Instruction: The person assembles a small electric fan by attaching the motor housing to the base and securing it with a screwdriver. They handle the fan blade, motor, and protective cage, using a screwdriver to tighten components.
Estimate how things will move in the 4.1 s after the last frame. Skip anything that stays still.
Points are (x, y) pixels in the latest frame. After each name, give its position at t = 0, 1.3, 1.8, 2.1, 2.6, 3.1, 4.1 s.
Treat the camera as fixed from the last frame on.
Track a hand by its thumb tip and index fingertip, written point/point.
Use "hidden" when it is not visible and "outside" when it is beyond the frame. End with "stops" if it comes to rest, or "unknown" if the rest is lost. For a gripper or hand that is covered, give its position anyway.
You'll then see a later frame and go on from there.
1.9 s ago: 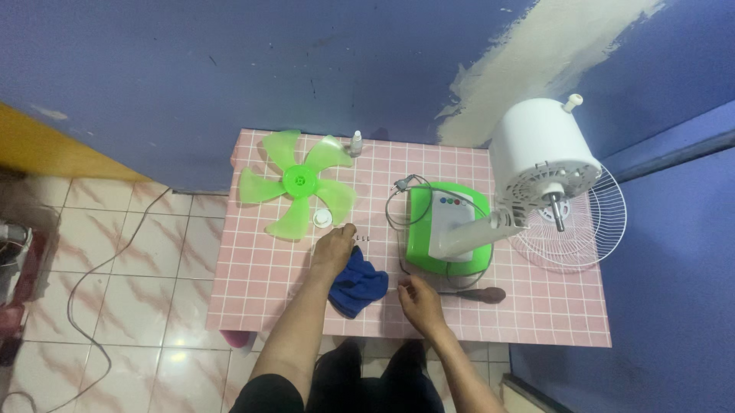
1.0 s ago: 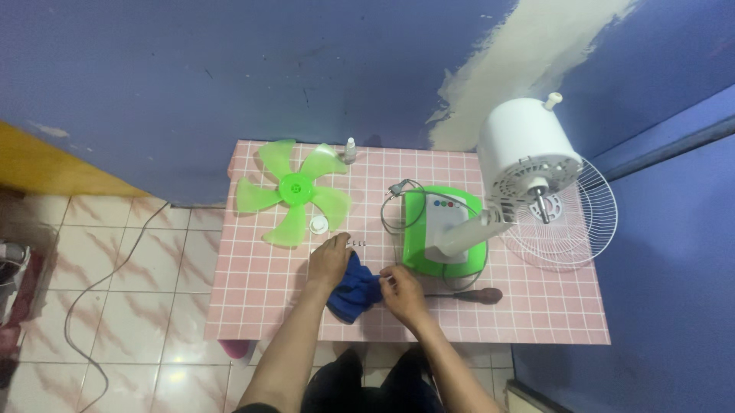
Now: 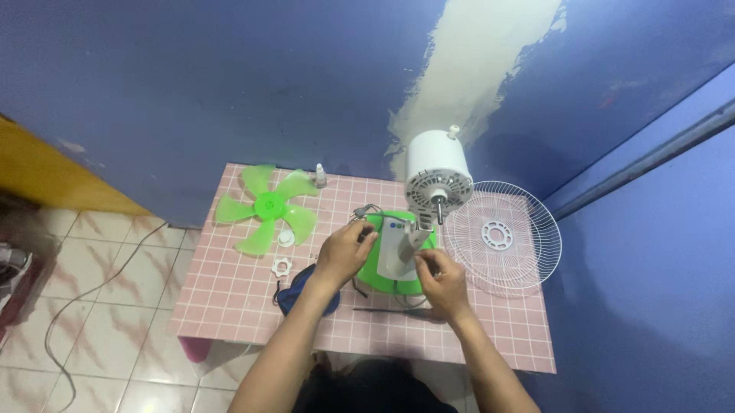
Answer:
white fan motor head on a green base: (438, 171) (438, 171) (438, 171) (446, 169) (447, 174) (454, 176) (459, 176)
thin metal pin: hidden (377, 273) (473, 256) (504, 209) (485, 192) (468, 188) (459, 189)
left hand: (375, 236)/(371, 228) (366, 273)/(371, 267) (448, 245)/(443, 220) (475, 193)/(465, 151) (454, 193)/(461, 173) (460, 203)/(459, 182) (462, 206)/(453, 182)
right hand: (417, 260)/(416, 255) (380, 295)/(386, 285) (487, 257)/(475, 260) (522, 226)/(511, 221) (511, 210)/(493, 195) (489, 192)/(478, 188) (480, 191)/(468, 184)

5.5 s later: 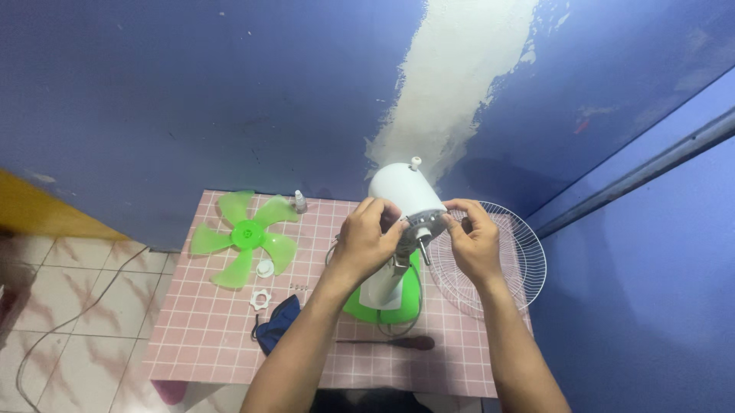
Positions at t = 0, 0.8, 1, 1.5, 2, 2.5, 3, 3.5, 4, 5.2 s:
white fan motor head on a green base: (408, 203) (393, 218) (391, 220) (398, 226) (400, 239) (403, 241) (403, 243) stops
thin metal pin: (440, 215) (434, 233) (436, 232) (457, 216) (449, 227) (449, 226) (450, 222) (447, 218) stops
left hand: (405, 224)/(396, 215) (398, 245)/(416, 191) (405, 248)/(408, 181) (411, 243)/(396, 186) (426, 206)/(409, 179) (432, 202)/(435, 198) stops
right hand: (442, 217)/(443, 204) (444, 244)/(436, 229) (440, 235)/(436, 225) (461, 221)/(464, 205) (455, 245)/(455, 229) (452, 249)/(454, 228) (449, 247)/(450, 225) (446, 246)/(451, 223) (443, 242)/(449, 219) (458, 230)/(449, 216)

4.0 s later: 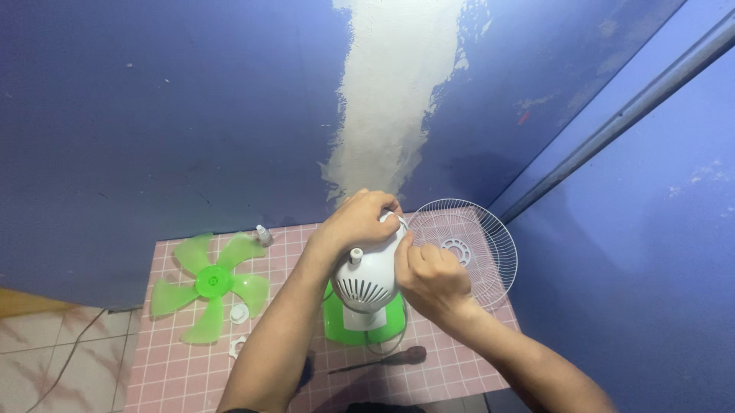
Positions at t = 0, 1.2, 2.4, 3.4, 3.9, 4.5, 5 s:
right hand: (410, 256)/(412, 233) (422, 242)/(411, 230) (413, 262)/(411, 236) (412, 252)/(407, 241) (412, 250)/(407, 236) (410, 243)/(403, 233) (414, 238)/(405, 234)

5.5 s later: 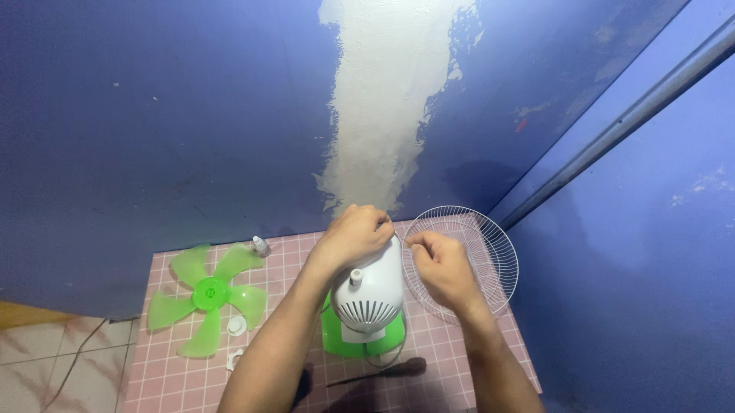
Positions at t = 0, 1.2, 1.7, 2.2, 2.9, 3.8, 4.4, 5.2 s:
left hand: (387, 225)/(387, 227) (386, 230)/(384, 229) (385, 228)/(382, 229) (371, 221)/(362, 223) (374, 224)/(370, 222) (380, 224)/(376, 225) stops

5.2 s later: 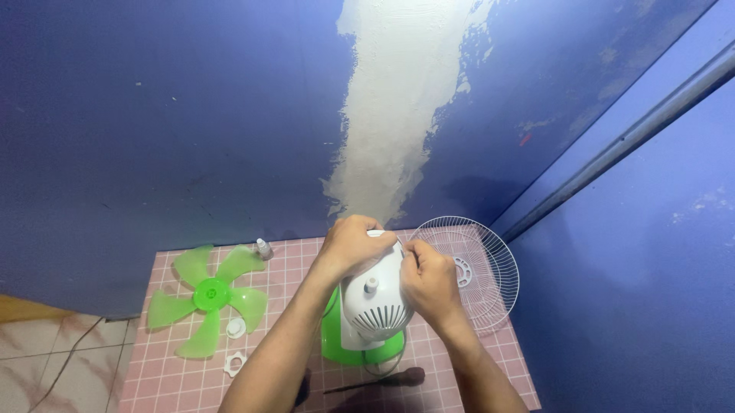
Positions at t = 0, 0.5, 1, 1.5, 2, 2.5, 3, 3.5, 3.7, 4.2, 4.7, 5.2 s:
white fan motor head on a green base: (374, 287) (377, 288) (379, 289) (377, 289) (376, 290) (371, 259) (372, 263) (369, 264) (369, 262) (366, 265) (364, 265) (358, 261)
thin metal pin: (403, 245) (408, 241) (405, 241) (408, 243) (425, 253) (415, 277) (412, 280) (406, 282) (407, 279) (400, 279) stops
left hand: (388, 238)/(380, 237) (389, 234)/(382, 239) (388, 237)/(383, 238) (389, 236)/(383, 239) (420, 283)/(386, 249) (389, 286)/(393, 250) (395, 288)/(394, 252) (389, 290)/(390, 252) (388, 286)/(390, 253) (384, 276)/(385, 256) (386, 279)/(380, 255) (381, 276)/(377, 252)
right hand: (408, 253)/(401, 251) (421, 242)/(412, 244) (418, 241)/(410, 244) (420, 238)/(410, 240) (430, 255)/(422, 251) (432, 287)/(423, 277) (427, 292)/(418, 281) (427, 294)/(416, 283) (427, 294)/(416, 281) (419, 292)/(409, 280) (407, 294)/(402, 282) (401, 297)/(398, 282)

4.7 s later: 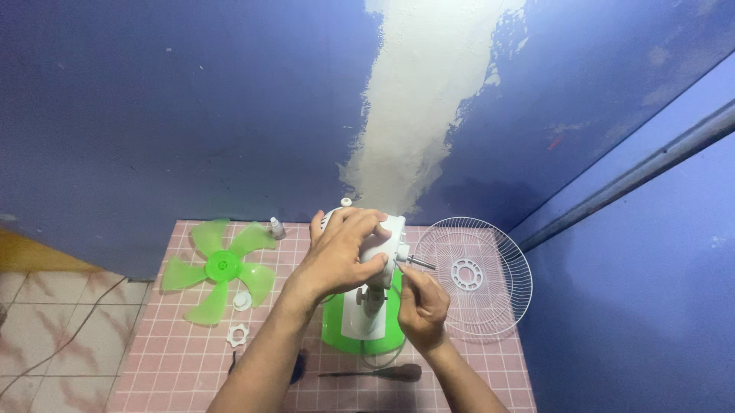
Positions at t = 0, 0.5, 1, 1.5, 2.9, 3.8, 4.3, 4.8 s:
right hand: (405, 278)/(401, 266) (398, 281)/(397, 265) (405, 273)/(397, 257) (408, 264)/(398, 260) (410, 254)/(407, 251) (405, 254)/(407, 252) (404, 255)/(409, 253) (396, 257)/(402, 258)

